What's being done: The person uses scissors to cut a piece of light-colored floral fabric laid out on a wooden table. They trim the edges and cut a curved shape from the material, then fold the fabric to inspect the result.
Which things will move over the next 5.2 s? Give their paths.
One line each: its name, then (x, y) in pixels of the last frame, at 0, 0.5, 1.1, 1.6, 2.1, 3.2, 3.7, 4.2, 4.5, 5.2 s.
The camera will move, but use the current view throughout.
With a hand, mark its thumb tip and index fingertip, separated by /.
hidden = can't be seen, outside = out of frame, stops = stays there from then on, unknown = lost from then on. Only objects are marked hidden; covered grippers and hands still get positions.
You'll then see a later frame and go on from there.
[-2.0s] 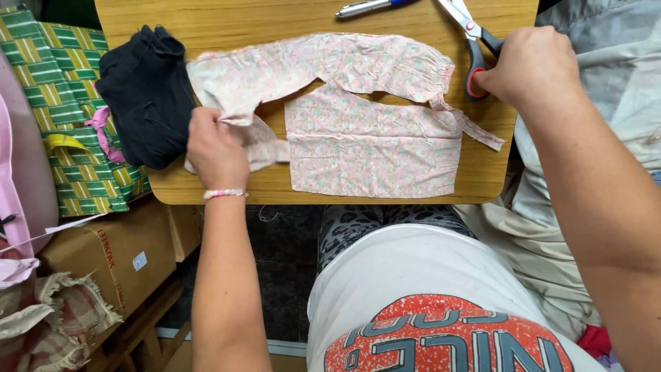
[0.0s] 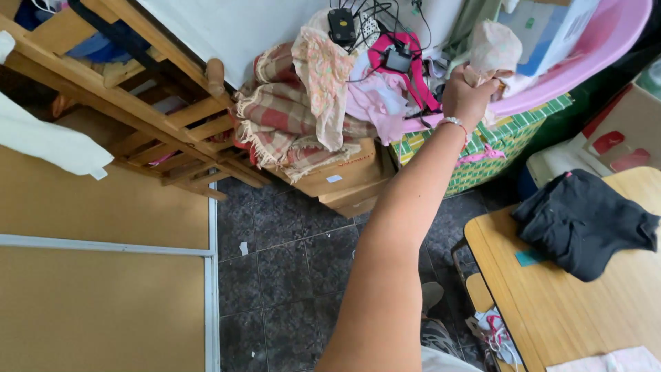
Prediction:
irregular floral fabric scrap: (494, 50) (469, 94) stops
large floral fabric with gathered edge: (322, 83) (317, 51) (346, 15) outside outside outside outside outside outside outside
left hand: (503, 89)/(471, 65) (328, 86)/(328, 77) outside/(339, 23) outside outside (538, 282)/(555, 293) (540, 352)/(557, 353) outside (538, 363)/(545, 352) (533, 318)/(544, 305)

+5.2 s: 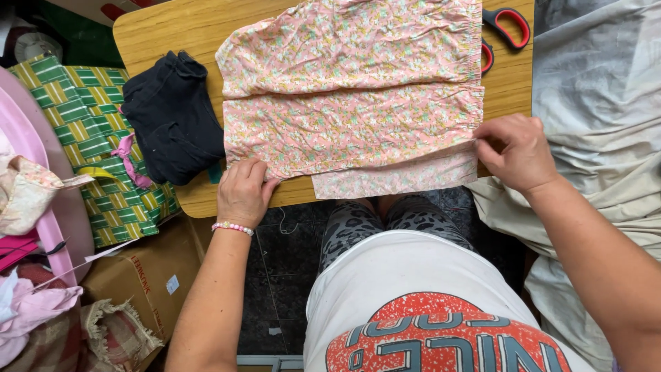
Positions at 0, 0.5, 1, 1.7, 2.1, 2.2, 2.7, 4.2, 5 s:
small cut floral fabric panel: (397, 179) (397, 179) (397, 179) (397, 179) (397, 179) (397, 179) (394, 182) (375, 181) (188, 109)
large floral fabric with gathered edge: (353, 91) (351, 86) (354, 87) (356, 88) (360, 106) stops
left hand: (277, 178)/(264, 169) (291, 165)/(265, 158) (241, 137)/(239, 142) (265, 179)/(259, 164) (270, 187)/(268, 175) (293, 197)/(292, 186) (329, 199)/(337, 196) (222, 247)/(233, 243) (207, 190)/(205, 183)
right hand: (482, 142)/(478, 138) (495, 107)/(490, 107) (505, 65)/(506, 64) (486, 137)/(492, 137) (476, 162)/(492, 165) (475, 171)/(488, 176) (464, 175)/(468, 189) (540, 68)/(515, 54) (242, 40)/(247, 38)

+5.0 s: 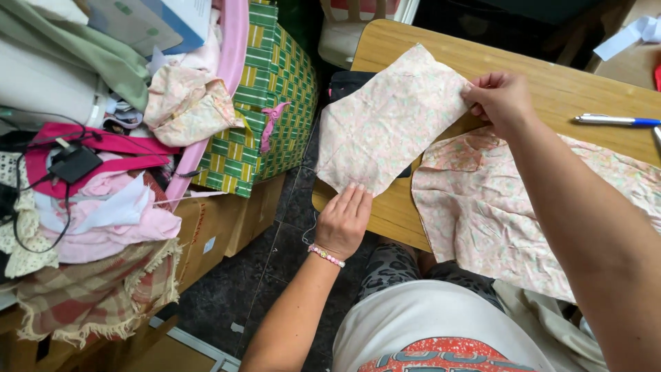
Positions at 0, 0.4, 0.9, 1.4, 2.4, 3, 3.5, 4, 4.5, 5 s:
large floral fabric with gathered edge: (516, 212) (516, 212) (527, 204) (572, 233) (559, 192) (557, 201) stops
left hand: (365, 199)/(369, 193) (416, 230)/(389, 214) (428, 226)/(402, 216) (432, 231)/(422, 228) (412, 205)/(413, 202) (475, 234)/(484, 233) (485, 238)/(494, 187) (496, 242)/(512, 200) (571, 269)/(612, 247) (611, 207)/(657, 205)
right hand: (459, 89)/(468, 92) (612, 209)/(627, 211) (607, 278)/(642, 285) (659, 292)/outside (659, 289)/outside (530, 256)/(523, 252) (585, 255)/(648, 239) (563, 247)/(616, 222) (540, 270)/(522, 251) (537, 268)/(522, 251)

